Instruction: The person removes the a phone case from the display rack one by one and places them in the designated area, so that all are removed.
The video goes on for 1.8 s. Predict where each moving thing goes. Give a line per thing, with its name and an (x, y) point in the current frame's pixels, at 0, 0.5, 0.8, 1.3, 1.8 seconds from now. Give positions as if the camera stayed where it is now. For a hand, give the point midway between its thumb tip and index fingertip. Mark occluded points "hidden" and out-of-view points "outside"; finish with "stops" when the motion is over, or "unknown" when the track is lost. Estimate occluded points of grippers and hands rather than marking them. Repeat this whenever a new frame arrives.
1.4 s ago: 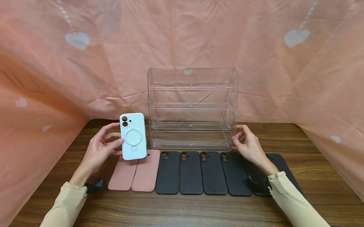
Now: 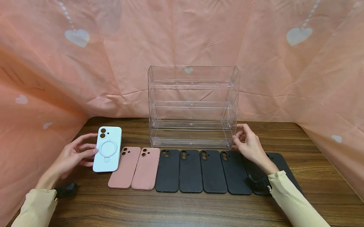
pale blue phone case with ring stand: (107, 149) (100, 157) (100, 160) (103, 162) (102, 163)
left hand: (102, 143) (94, 149) (95, 151) (100, 153) (100, 155)

